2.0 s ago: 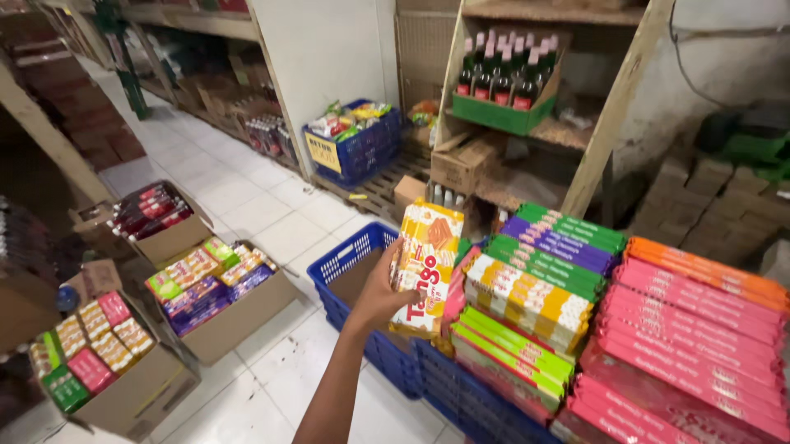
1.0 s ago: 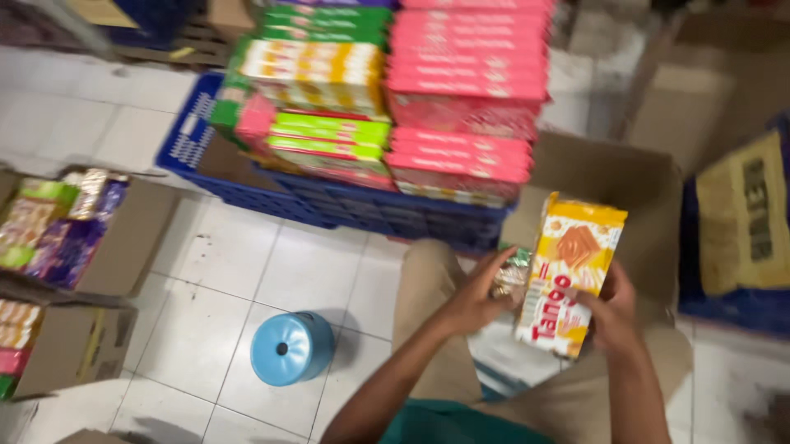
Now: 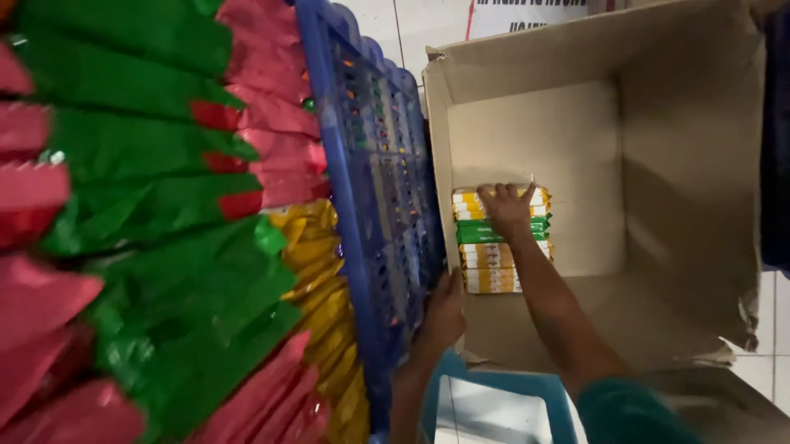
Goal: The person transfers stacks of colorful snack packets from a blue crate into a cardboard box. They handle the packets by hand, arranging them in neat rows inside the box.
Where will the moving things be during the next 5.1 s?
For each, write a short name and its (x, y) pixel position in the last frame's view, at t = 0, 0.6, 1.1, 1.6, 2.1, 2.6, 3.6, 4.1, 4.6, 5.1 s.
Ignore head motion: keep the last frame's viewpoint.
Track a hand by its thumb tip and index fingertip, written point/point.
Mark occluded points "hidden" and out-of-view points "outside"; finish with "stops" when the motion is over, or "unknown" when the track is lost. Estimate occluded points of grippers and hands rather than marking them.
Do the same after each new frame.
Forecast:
yellow and white wafer packet stack: (501, 203) (483, 209) stops
pink wafer packet stack: outside outside outside outside outside hidden (538, 224) (489, 184) (478, 184) (478, 184)
left hand: (460, 315)/(459, 269) (467, 312)/(465, 257) (460, 362)/(470, 342) outside (107, 401)/outside unknown
right hand: (489, 210)/(480, 190) (476, 235)/(473, 196) (467, 353)/(470, 321) outside/(414, 438) outside/(418, 436) outside (538, 257)/(566, 218) (487, 194)/(481, 173) (471, 194)/(467, 159) (458, 283)/(466, 233)

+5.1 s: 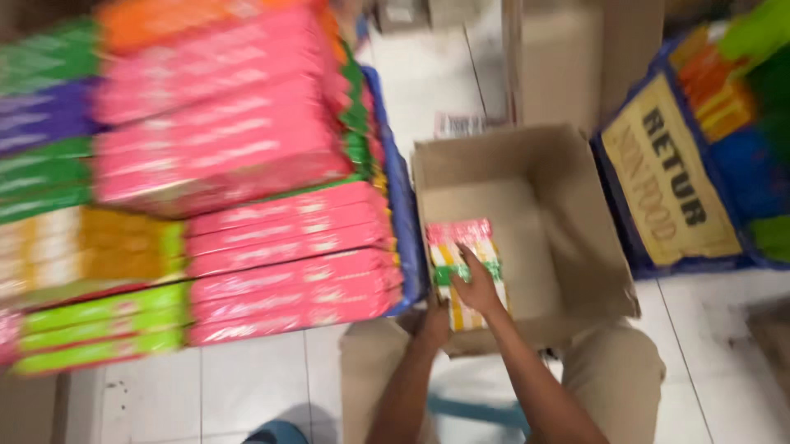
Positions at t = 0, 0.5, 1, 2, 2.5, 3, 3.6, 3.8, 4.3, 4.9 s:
pink wafer packet stack: (216, 148) (216, 148) (216, 148) (431, 194) (561, 280) (491, 229) (457, 221) (457, 222) (457, 215) (457, 215)
left hand: (450, 318)/(449, 288) (362, 341)/(371, 342) (300, 183)/(263, 94) (415, 288)/(351, 151) (540, 339)/(518, 258) (459, 315)/(457, 293) (463, 320)/(463, 309) (462, 321)/(462, 308) (463, 312)/(464, 301) (452, 341)/(458, 334)
right hand: (453, 274)/(457, 239) (446, 371)/(445, 329) (448, 373)/(442, 346) (480, 355)/(508, 293) (531, 326)/(566, 282) (500, 256)/(508, 223) (450, 235)/(448, 208) (452, 230)/(449, 214) (464, 252)/(448, 226) (461, 307)/(455, 280)

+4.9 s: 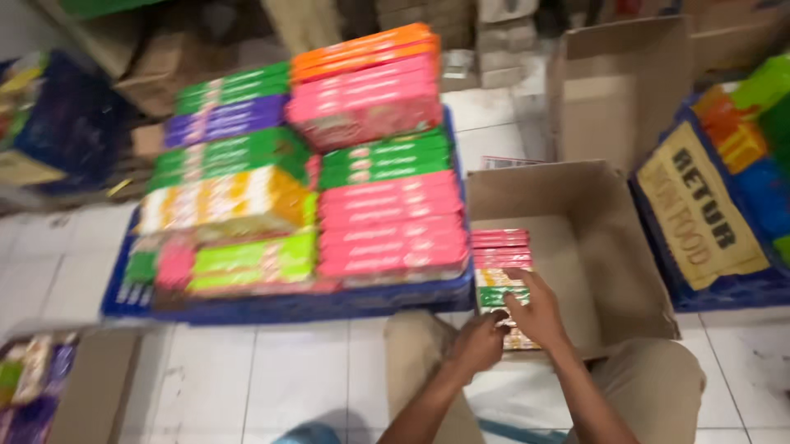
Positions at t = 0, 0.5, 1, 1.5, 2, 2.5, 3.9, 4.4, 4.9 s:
yellow and white wafer packet stack: (225, 206) (225, 206) (239, 207) (252, 214) (555, 339) (574, 296) (497, 209) (502, 218) (502, 218)
left hand: (503, 335)/(508, 330) (284, 231)/(267, 179) (269, 215)/(264, 168) (291, 253)/(223, 192) (574, 325)/(534, 275) (514, 310)/(500, 281) (492, 296)/(489, 286) (505, 283)/(502, 280) (510, 335)/(514, 328)
right hand: (513, 301)/(508, 278) (452, 355)/(445, 341) (439, 368)/(434, 356) (442, 356)/(440, 335) (556, 369)/(608, 275) (580, 286)/(607, 282) (485, 233)/(490, 216) (487, 309)/(487, 307) (513, 342)/(506, 328)

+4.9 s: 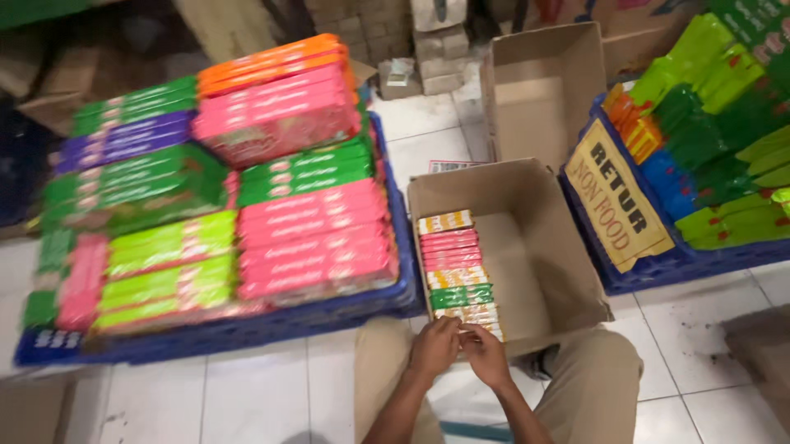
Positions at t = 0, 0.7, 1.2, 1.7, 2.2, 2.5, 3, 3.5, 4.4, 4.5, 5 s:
green wafer packet stack: (133, 187) (133, 187) (147, 176) (139, 180) (289, 259) (499, 307) (542, 270) (485, 305) (476, 326) (477, 326) (527, 302)
left hand: (459, 335)/(463, 327) (198, 244)/(193, 219) (195, 212)/(170, 142) (198, 201)/(129, 148) (311, 273)/(278, 211) (516, 308)/(484, 266) (451, 320)/(443, 301) (439, 343)/(435, 320) (440, 338)/(438, 313) (439, 336)/(439, 313) (438, 347)/(434, 316)
right hand: (464, 340)/(456, 327) (367, 352)/(366, 346) unknown

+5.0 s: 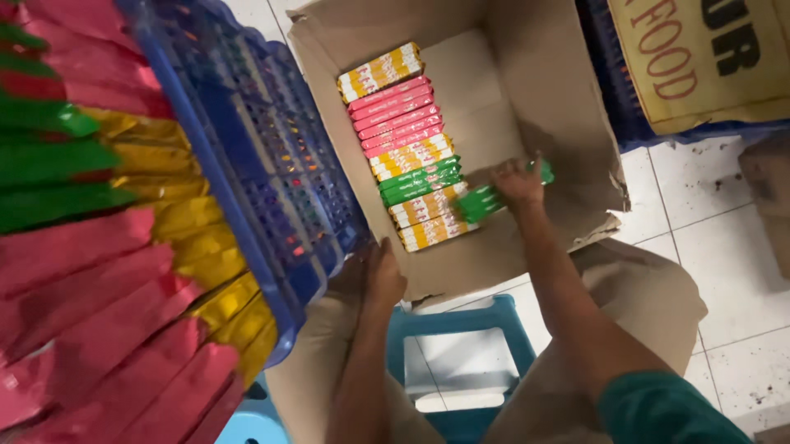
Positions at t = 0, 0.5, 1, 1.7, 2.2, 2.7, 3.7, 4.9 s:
green wafer packet stack: (504, 190) (517, 192) (516, 205) (511, 198) (510, 198) (507, 186) (481, 171) (478, 175)
right hand: (500, 187)/(492, 174) (506, 189)/(503, 183) (505, 197)/(510, 179) (503, 185)/(534, 174) (493, 191)/(530, 173) (486, 181)/(517, 152) (457, 204)/(468, 178) (486, 401)/(478, 358)

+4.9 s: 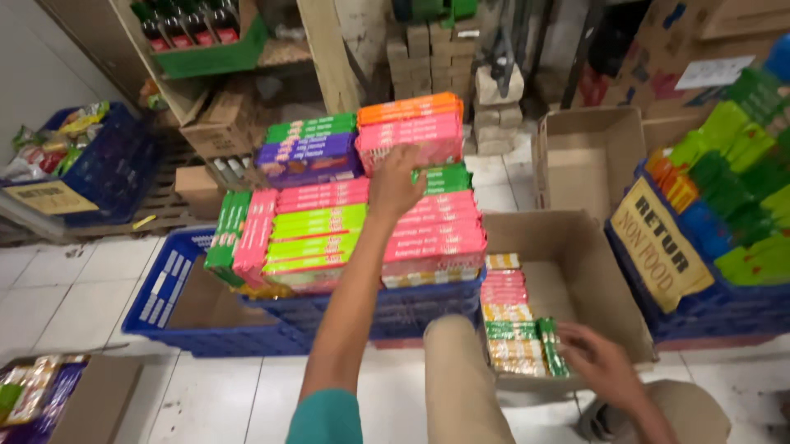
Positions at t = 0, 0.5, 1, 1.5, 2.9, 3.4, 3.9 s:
pink wafer packet stack: (411, 141) (412, 145) (460, 126) (623, 244) (579, 324) (573, 326) (575, 331)
left hand: (427, 177)/(421, 149) (428, 167)/(418, 127) (462, 168)/(450, 115) (610, 272)/(588, 223) (508, 371)/(501, 358) (511, 368)/(503, 356) (511, 359)/(507, 349)

